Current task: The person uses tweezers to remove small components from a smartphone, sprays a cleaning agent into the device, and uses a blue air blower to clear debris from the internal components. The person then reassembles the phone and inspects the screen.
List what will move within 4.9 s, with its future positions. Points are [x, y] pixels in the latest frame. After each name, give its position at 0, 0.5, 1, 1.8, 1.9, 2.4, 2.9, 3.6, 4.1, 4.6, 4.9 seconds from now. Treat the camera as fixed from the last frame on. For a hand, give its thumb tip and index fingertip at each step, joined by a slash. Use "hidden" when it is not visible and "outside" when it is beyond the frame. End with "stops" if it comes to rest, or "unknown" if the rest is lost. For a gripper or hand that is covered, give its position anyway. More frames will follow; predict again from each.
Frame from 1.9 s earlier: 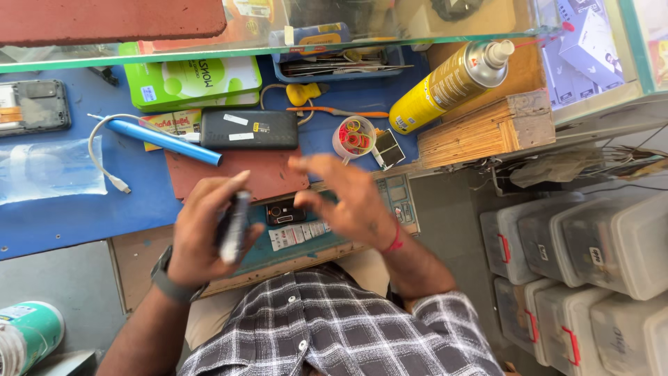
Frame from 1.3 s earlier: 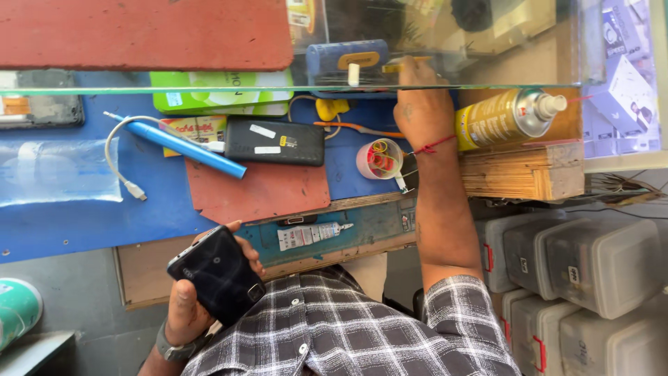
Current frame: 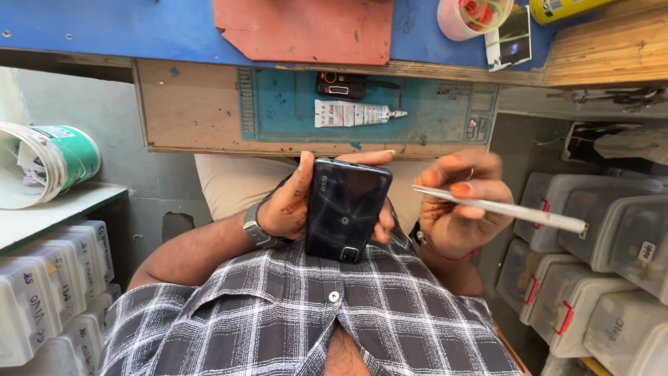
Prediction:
black smartphone: [347, 209] [347, 206] [348, 203] [341, 205] [341, 204] [350, 200] [350, 213] [350, 227] stops
dark phone back cover: [347, 211] [347, 208] [348, 205] [341, 207] [341, 206] [350, 200] [350, 223] stops
metal tweezers: [499, 208] [474, 211] [465, 220] [463, 167] [459, 159] [451, 147] [444, 156] [453, 165] [462, 192] [450, 226] [445, 227]
left hand: [300, 150]/[390, 155] [301, 142]/[390, 158] [300, 147]/[391, 156] [294, 151]/[380, 154] [294, 147]/[385, 150] [370, 202]/[363, 150] [374, 219]/[361, 184] [374, 223]/[372, 187] [380, 215]/[379, 175] [373, 212]/[382, 176] [373, 209]/[373, 165]
right hand: [468, 211]/[460, 188] [426, 197]/[443, 188] [420, 208]/[435, 184] [430, 180]/[432, 166] [430, 175]/[432, 162] [418, 162]/[422, 152] [410, 173]/[417, 163] [418, 180]/[421, 167] [412, 193]/[423, 180] [404, 211]/[426, 196] [399, 212]/[422, 200]

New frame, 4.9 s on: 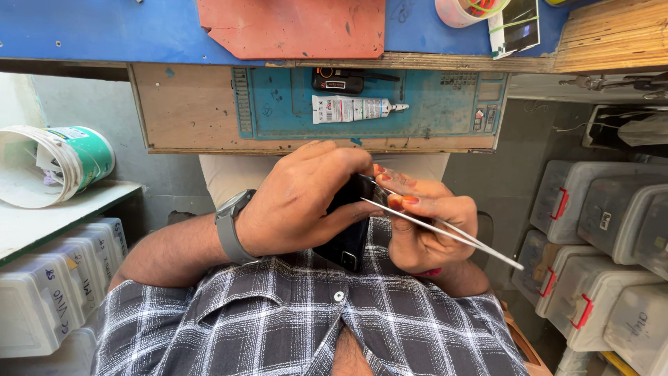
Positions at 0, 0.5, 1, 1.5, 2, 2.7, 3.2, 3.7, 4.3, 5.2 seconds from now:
black smartphone: [347, 225] [345, 224] [346, 223] [344, 219] [342, 219] [342, 216] [339, 219] [338, 220] [337, 221] [294, 149]
dark phone back cover: [347, 230] [345, 229] [346, 228] [344, 219] [342, 219] [342, 216] [339, 219] [338, 220] [337, 221] [297, 152]
metal tweezers: [444, 228] [448, 183] [442, 167] [451, 175] [457, 199] [435, 158] [414, 171] [439, 192] [415, 174] [404, 22]
left hand: [369, 210]/[367, 165] [376, 218]/[360, 168] [376, 226]/[367, 179] [375, 217]/[364, 177] [370, 216]/[360, 173] [371, 232]/[352, 178] [367, 232]/[338, 183] [368, 230]/[342, 178] [367, 228]/[343, 180] [281, 141]/[274, 97]
right hand: [396, 212]/[420, 199] [406, 186]/[415, 178] [400, 185]/[412, 173] [404, 188]/[413, 176] [398, 197]/[415, 185] [397, 187]/[404, 174] [387, 187]/[395, 177] [385, 198]/[397, 187] [388, 190]/[395, 179] [347, 117]/[348, 66]

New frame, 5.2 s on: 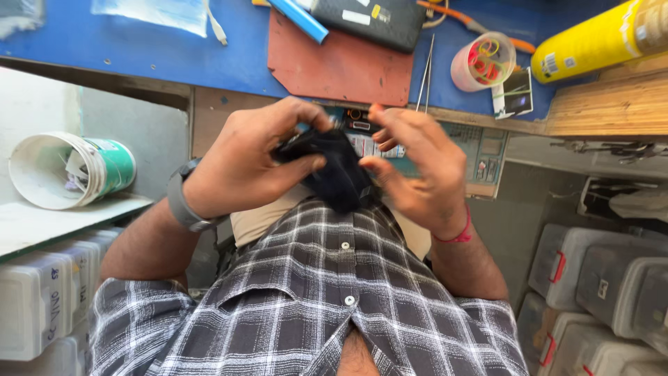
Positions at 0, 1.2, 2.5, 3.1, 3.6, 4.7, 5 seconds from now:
black smartphone: [332, 167] [381, 96] [373, 111] [357, 115] [361, 121] [367, 117] [367, 122]
dark phone back cover: [334, 169] [384, 97] [380, 113] [361, 111] [365, 118] [374, 122] [374, 122]
yellow spray can: [597, 44] [597, 44] [597, 44] [601, 35] outside [433, 241] [449, 256]
left hand: [321, 160]/[324, 124] [371, 138]/[407, 71] [393, 150]/[391, 116] [374, 144]/[362, 121] [372, 149]/[381, 151] [382, 153]/[401, 169] [377, 145]/[396, 156]
right hand: [376, 148]/[384, 107] [403, 85]/[414, 52] [629, 52]/outside [605, 14]/outside outside [401, 258]/[423, 197] [412, 273]/[444, 208]

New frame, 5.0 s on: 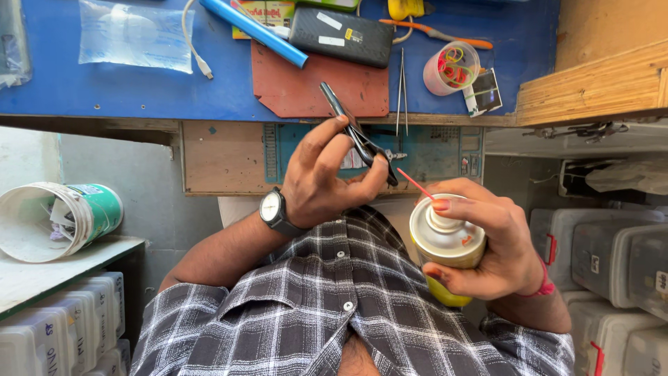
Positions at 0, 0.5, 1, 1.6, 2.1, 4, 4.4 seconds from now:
black smartphone: [355, 134] [358, 133] [355, 136] [355, 141] [356, 141] [303, 117] [299, 122]
dark phone back cover: [361, 134] [363, 132] [360, 132] [360, 135] [360, 135] [322, 91] [316, 103]
yellow spray can: [449, 249] [451, 254] [458, 262] [453, 265] [443, 250] [543, 37] hidden
left hand: [367, 154]/[386, 162] [369, 153]/[393, 160] [370, 153]/[390, 164] [375, 159]/[398, 169] [385, 165]/[402, 169] [321, 145]/[312, 96] [326, 140]/[302, 101]
right hand: [417, 269]/[438, 203] [419, 269]/[428, 204] [426, 276]/[434, 211] [418, 281]/[425, 214] [408, 270]/[419, 205] outside unknown

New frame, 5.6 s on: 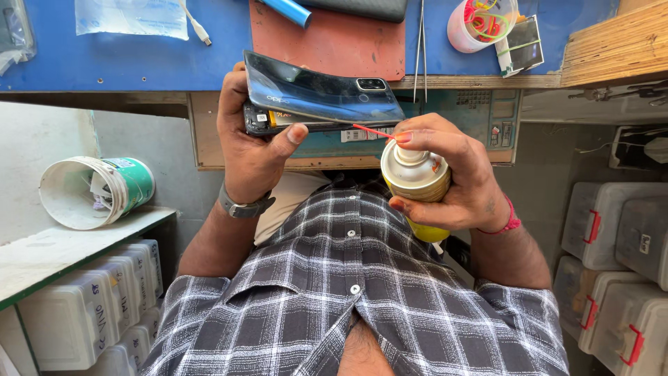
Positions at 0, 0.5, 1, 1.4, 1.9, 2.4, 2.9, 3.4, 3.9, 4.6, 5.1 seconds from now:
black smartphone: [313, 110] [335, 82] [369, 93] [344, 80] [308, 83] [284, 82] [286, 82] [286, 81] [278, 77] [306, 64] [305, 53]
dark phone back cover: [324, 92] [347, 76] [377, 98] [353, 80] [316, 58] [291, 61] [292, 61] [291, 62] [283, 62] [321, 56] [329, 46]
yellow spray can: [420, 190] [457, 186] [444, 160] [474, 148] [407, 159] [392, 143] [393, 139] [395, 139] [448, 126] outside outside
left hand: [303, 129]/[271, 97] [351, 135]/[342, 132] [378, 159]/[380, 158] [358, 136]/[361, 132] [335, 104]/[296, 70] [304, 99]/[256, 72] [305, 99]/[257, 73] [303, 98]/[255, 72] [298, 102]/[248, 74] [326, 87]/[292, 48] [326, 76]/[298, 35]
right hand: [394, 202]/[408, 141] [427, 207]/[480, 141] [412, 162]/[415, 93] [435, 156]/[477, 85] [376, 162]/[394, 107] [365, 143]/[376, 84] [365, 136]/[376, 75] [367, 136]/[381, 80] [429, 123]/[480, 66] outside outside

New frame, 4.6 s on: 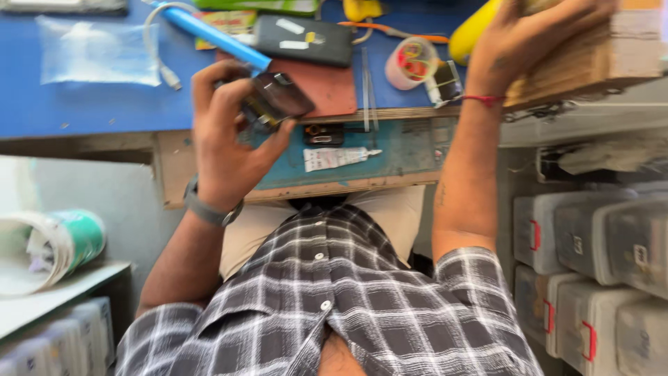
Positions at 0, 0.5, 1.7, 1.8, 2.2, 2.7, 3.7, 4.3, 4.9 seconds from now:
black smartphone: [271, 101] [270, 92] [274, 82] [273, 83] [275, 83] [274, 89] [282, 104] [252, 108] [240, 170]
dark phone back cover: [284, 94] [290, 86] [286, 69] [285, 70] [300, 66] [315, 67] [340, 62] [378, 63] [446, 86]
yellow spray can: [496, 23] [487, 33] [482, 56] [482, 56] [482, 56] [482, 56] [482, 56] [482, 56] hidden
left hand: [290, 121]/[259, 88] [289, 111]/[263, 77] [315, 97]/[261, 53] [316, 97]/[260, 54] [310, 99]/[257, 52] [307, 105]/[254, 64] [312, 110]/[262, 92] [292, 130]/[209, 89] [282, 205]/[165, 155]
right hand: outside outside [301, 97]/[285, 71] [301, 97]/[287, 76] [310, 87]/[322, 89] [330, 81]/[325, 82] [324, 78]/[328, 106] [367, 73]/[364, 97] [433, 118]/[448, 127]

